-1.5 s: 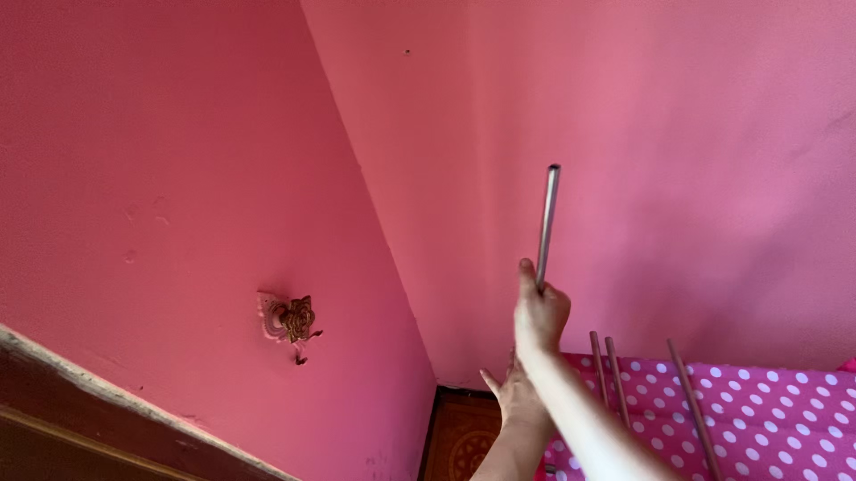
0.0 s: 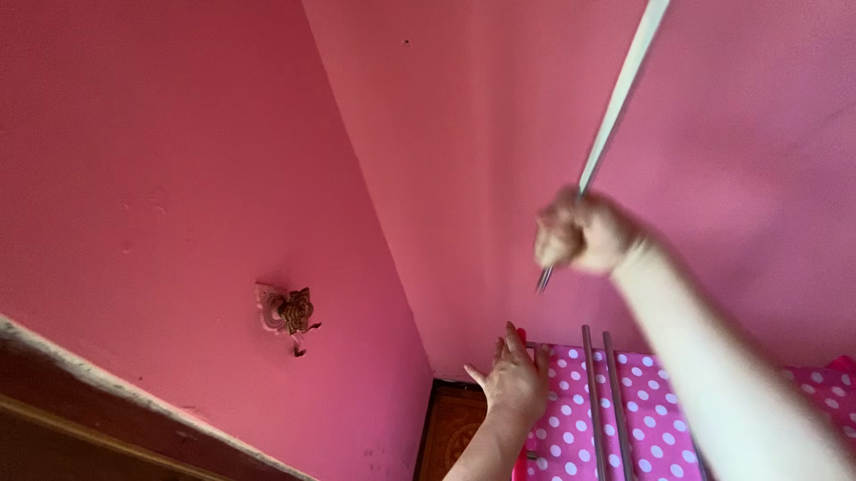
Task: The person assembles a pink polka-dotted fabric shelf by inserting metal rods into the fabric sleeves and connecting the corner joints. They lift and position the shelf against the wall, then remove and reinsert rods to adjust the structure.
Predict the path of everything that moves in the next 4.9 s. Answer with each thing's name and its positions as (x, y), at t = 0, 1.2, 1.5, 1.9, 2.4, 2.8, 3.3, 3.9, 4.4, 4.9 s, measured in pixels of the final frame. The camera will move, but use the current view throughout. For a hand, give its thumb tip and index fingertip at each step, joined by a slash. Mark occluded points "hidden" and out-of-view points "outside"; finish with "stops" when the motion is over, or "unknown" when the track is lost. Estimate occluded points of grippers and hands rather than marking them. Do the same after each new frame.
single metal rod: (598, 150) (634, 397) (617, 400) (617, 402) (618, 406) (638, 406) hidden hidden hidden hidden
bundle of metal rods: (609, 417) (609, 417) (609, 417) (630, 435) (638, 438) (663, 440) outside outside outside hidden
left hand: (540, 348)/(503, 326) (555, 356)/(551, 327) (549, 356)/(559, 332) (532, 349)/(560, 338) (551, 353)/(612, 348) (626, 370)/(635, 356) (740, 433)/(754, 430) outside outside unknown
right hand: (557, 213)/(591, 235) (629, 399)/(646, 370) (632, 386)/(660, 361) (635, 376)/(620, 365) (606, 378)/(589, 362) (641, 388)/(625, 358) (790, 474)/(757, 420) outside outside unknown

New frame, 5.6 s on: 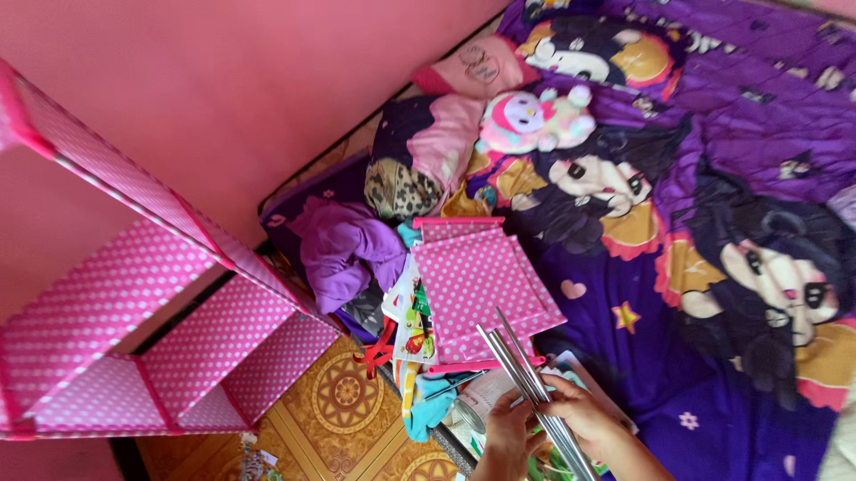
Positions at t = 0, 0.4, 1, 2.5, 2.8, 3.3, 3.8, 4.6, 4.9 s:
bundle of metal rods: (538, 398) (510, 380) (519, 379) hidden hidden hidden hidden hidden hidden
pink polka-dot fabric shelf: (140, 294) (140, 294) (140, 294) (140, 294) (140, 294) (140, 294) outside outside outside
left hand: (529, 401)/(532, 390) (501, 377)/(502, 374) (493, 387)/(492, 383) (95, 364)/outside outside outside (75, 181)/(0, 142) (50, 205)/outside (48, 190)/outside
right hand: (539, 405)/(529, 379) (510, 386)/(502, 369) (525, 390)/(519, 360) (198, 360)/(157, 296) (87, 332)/(28, 265) (76, 223)/(35, 158) (105, 197)/(86, 141) (82, 211)/(80, 197) (90, 187)/(100, 196)

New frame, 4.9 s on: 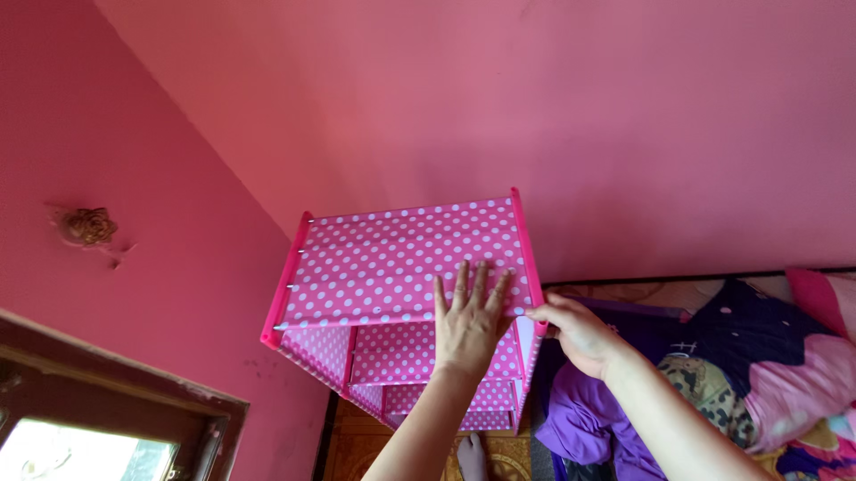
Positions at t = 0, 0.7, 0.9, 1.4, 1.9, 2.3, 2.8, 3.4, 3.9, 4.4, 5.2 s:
pink polka-dot fabric shelf: (412, 314) (414, 313) (416, 308) (418, 308) (408, 306) (405, 300) (413, 297) (418, 273) (436, 269) (496, 273) (496, 267)
left hand: (518, 312)/(509, 265) (531, 315)/(539, 298) (529, 307)/(543, 294) (534, 311)/(556, 306) (512, 320)/(528, 304) (419, 344)/(393, 324) (440, 358)/(434, 341) (431, 357)/(429, 356) (433, 355)/(430, 363) (426, 359)/(429, 349) (427, 359)/(430, 350)
right hand: (531, 311)/(521, 304) (541, 328)/(532, 322) (540, 324)/(529, 322) (543, 326)/(539, 332) (512, 335)/(513, 328) (446, 348)/(451, 334) (422, 359)/(422, 340) (421, 351)/(426, 345) (427, 352)/(431, 352) (427, 358)/(428, 351) (415, 364)/(415, 353)

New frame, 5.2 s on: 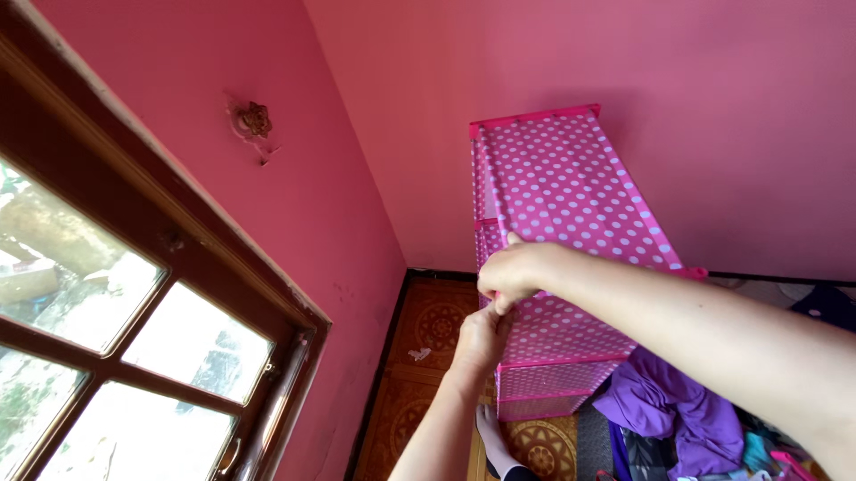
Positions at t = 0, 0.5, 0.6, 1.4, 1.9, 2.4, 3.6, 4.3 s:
pink polka-dot fabric shelf: (568, 254) (563, 270) (552, 269) (499, 258) (511, 265) (509, 268) (510, 272) (521, 267)
left hand: (511, 313)/(514, 306) (503, 314)/(502, 302) (486, 307)/(486, 296) (571, 319)/(496, 288) (541, 333)/(537, 299) (504, 328)/(478, 310) (492, 338)/(498, 317) (495, 345)/(461, 303)
right hand: (502, 313)/(503, 303) (515, 274)/(507, 248) (542, 260)/(534, 232) (508, 303)/(504, 251) (483, 309)/(484, 261) (491, 333)/(462, 317) (480, 337)/(488, 331) (487, 345)/(482, 301)

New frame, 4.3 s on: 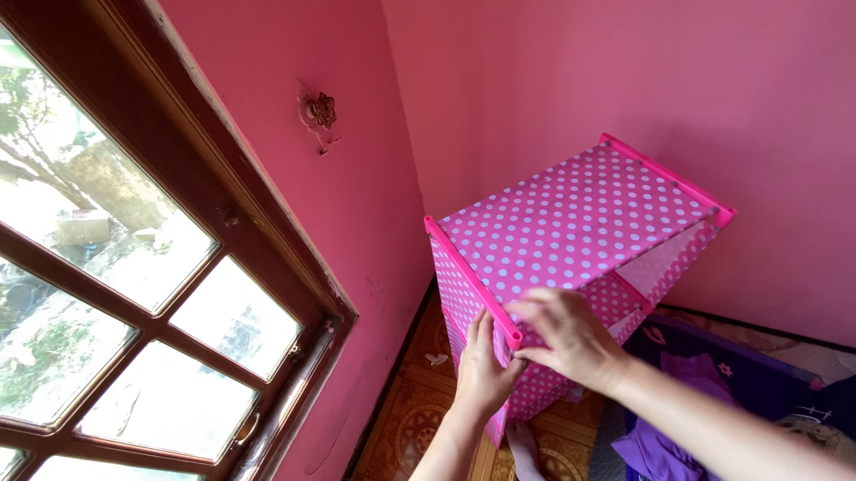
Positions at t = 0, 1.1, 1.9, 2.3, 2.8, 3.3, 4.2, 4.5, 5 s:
left hand: (520, 355)/(487, 308) (499, 296)/(508, 301) (500, 287)/(512, 299) (507, 287)/(512, 300) (508, 294)/(516, 303) (511, 345)/(490, 303) (519, 347)/(510, 319) (514, 335)/(509, 314) (489, 331)/(486, 310)
right hand: (514, 355)/(514, 310) (513, 302)/(501, 308) (526, 319)/(505, 312) (513, 332)/(504, 316) (511, 338)/(507, 332) (521, 302)/(509, 313) (522, 349)/(507, 331) (514, 337)/(507, 326) (503, 299)/(502, 278)

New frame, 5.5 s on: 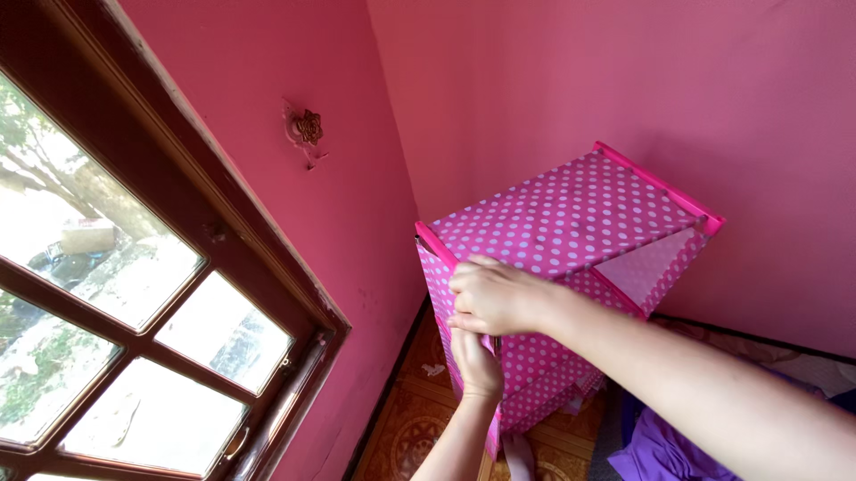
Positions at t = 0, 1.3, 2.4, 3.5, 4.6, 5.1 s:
pink polka-dot fabric shelf: (551, 281) (539, 293) (503, 282) (500, 278) (497, 282) (493, 290)
left hand: (466, 312)/(484, 296) (448, 299)/(433, 285) (560, 295)/(541, 292) (635, 278)/(633, 275) (625, 276)/(622, 274) (615, 292)/(621, 289)
right hand: (452, 329)/(473, 320) (646, 244)/(670, 218) (649, 282)/(630, 281) (635, 322)/(622, 314) (639, 319)/(643, 303) (612, 231)/(606, 218)

